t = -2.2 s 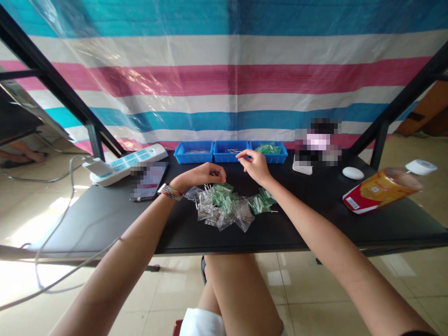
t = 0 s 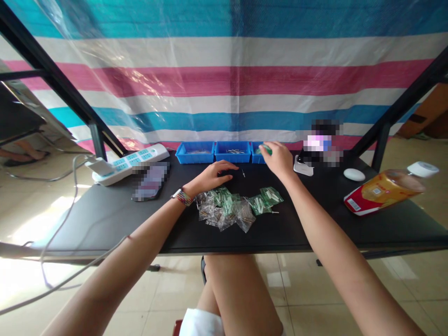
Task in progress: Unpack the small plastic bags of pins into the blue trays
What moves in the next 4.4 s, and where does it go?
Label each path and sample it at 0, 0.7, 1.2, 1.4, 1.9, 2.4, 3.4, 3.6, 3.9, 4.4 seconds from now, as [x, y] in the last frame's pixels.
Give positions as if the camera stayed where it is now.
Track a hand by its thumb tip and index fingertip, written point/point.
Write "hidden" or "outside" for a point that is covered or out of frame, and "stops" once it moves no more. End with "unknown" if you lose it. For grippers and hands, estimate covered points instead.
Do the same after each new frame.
small green bag of pins: [221, 196] [221, 196] [221, 196] [221, 196] [221, 196] [221, 196] [229, 175] [235, 165] [231, 157] [235, 163]
thin metal pin: [243, 173] [241, 174] [231, 164] [231, 162] [231, 161] [233, 160] hidden hidden hidden hidden
left hand: [233, 177]/[239, 171] [225, 171]/[230, 166] [229, 162]/[226, 167] [227, 159]/[225, 166] [227, 161]/[224, 163] [226, 158]/[225, 165] [222, 162]/[226, 160] [225, 169]/[233, 161] [228, 162]/[222, 170] [222, 161]/[227, 155]
right hand: [263, 145]/[262, 143] [242, 173]/[235, 171] [233, 166]/[235, 160] [233, 164]/[235, 164] [235, 157]/[235, 164] [236, 158]/[241, 159] [228, 169]/[233, 170] [236, 160]/[240, 161] [238, 153]/[237, 157] [233, 158]/[237, 163]

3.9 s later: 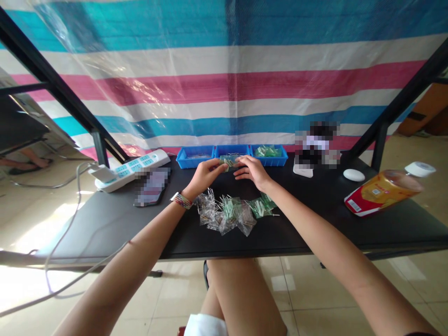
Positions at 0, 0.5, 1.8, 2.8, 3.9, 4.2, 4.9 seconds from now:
small green bag of pins: [230, 161] [235, 167] [262, 152] hidden hidden hidden hidden
small green bag of pins: [267, 203] [267, 203] [267, 203] [260, 175] [223, 164] [221, 166] hidden
left hand: [227, 166]/[222, 174] [222, 165]/[227, 159] [228, 169]/[228, 174] [220, 127]/[223, 134] [222, 165]/[226, 153] [225, 168]/[228, 167] [226, 172]/[227, 175]
right hand: [237, 157]/[236, 161] [232, 163]/[236, 167] [262, 155]/[260, 151] [259, 176]/[262, 166] [234, 165]/[236, 160] [234, 164]/[233, 162] unknown

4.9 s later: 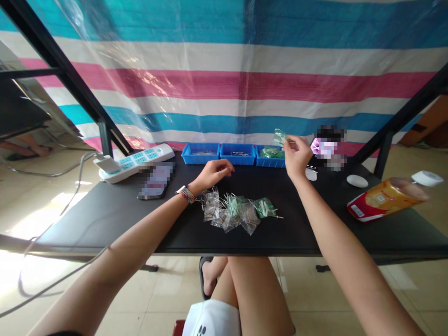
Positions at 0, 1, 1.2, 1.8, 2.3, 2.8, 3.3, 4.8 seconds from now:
small green bag of pins: [235, 204] [235, 195] [238, 172] [242, 166] [240, 161] [272, 153] hidden hidden
thin metal pin: hidden hidden hidden hidden hidden hidden [212, 187] [233, 163]
left hand: [232, 170]/[232, 172] [215, 153]/[218, 155] [225, 161]/[228, 157] [238, 171]/[239, 166] [234, 160]/[232, 160] [220, 153]/[222, 155] [209, 150]/[212, 151] [231, 158]/[225, 166]

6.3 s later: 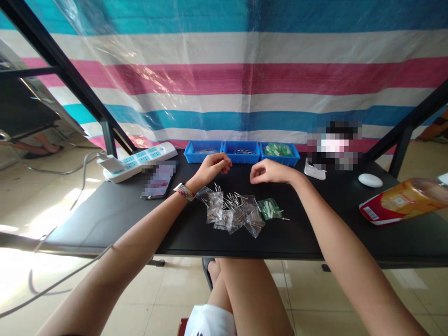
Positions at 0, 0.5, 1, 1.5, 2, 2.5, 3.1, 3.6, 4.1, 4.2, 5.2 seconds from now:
small green bag of pins: [270, 208] [268, 206] [249, 166] [243, 162] [242, 162] [238, 160] [278, 149] hidden hidden hidden hidden
thin metal pin: hidden hidden [270, 194] [270, 194] [270, 194] [270, 194] [270, 194] [270, 194] [256, 182] [250, 178] [240, 164]
left hand: [232, 161]/[230, 167] [230, 159]/[228, 165] [236, 172]/[241, 160] [239, 165]/[237, 165] [230, 160]/[237, 152] [237, 162]/[230, 169] [234, 159]/[232, 163] [233, 162]/[232, 166] [234, 166]/[234, 168] [235, 167]/[236, 167] [236, 163]/[232, 167]
right hand: [252, 184]/[252, 182] [266, 209]/[268, 199] [248, 164]/[259, 163] [245, 157]/[247, 160] [242, 162]/[245, 156] [240, 162]/[242, 161] [287, 149]/[284, 147] [270, 165]/[275, 165] [261, 183]/[260, 183] [255, 179]/[255, 179] [241, 159]/[244, 166]

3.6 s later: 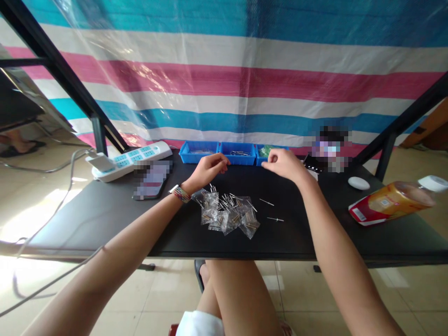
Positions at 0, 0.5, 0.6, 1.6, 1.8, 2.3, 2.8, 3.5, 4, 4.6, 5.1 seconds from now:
thin metal pin: [266, 202] [251, 183] [246, 179] [235, 166] [234, 163] [235, 166] [243, 156] hidden hidden hidden hidden
thin metal pin: hidden hidden hidden hidden hidden hidden hidden [228, 195] [235, 175] [234, 164] [233, 163]
left hand: [229, 163]/[228, 167] [230, 168]/[230, 169] [231, 169]/[231, 169] [232, 165]/[228, 169] [231, 163]/[227, 172] [230, 161]/[226, 173] [229, 161]/[226, 174] [230, 163]/[226, 176] [234, 169]/[231, 174] [232, 162]/[228, 171] [229, 162]/[225, 173]
right hand: [265, 168]/[270, 167] [256, 185]/[255, 185] [250, 181]/[250, 180] [237, 161]/[240, 167] [236, 165]/[240, 164] [239, 168]/[243, 166] [244, 158]/[243, 156] [232, 199]/[229, 194] [237, 170]/[239, 169] [235, 163]/[239, 166] [237, 166]/[241, 165]

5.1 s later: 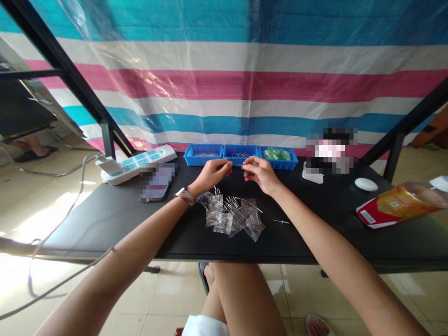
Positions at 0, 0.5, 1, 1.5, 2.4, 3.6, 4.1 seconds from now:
thin metal pin: [237, 165] [250, 156] hidden hidden hidden hidden hidden
thin metal pin: hidden hidden [236, 199] [236, 169] stops
right hand: [241, 168]/[245, 166] [252, 161]/[250, 159] [242, 199]/[238, 198] [236, 171]/[239, 169] stops

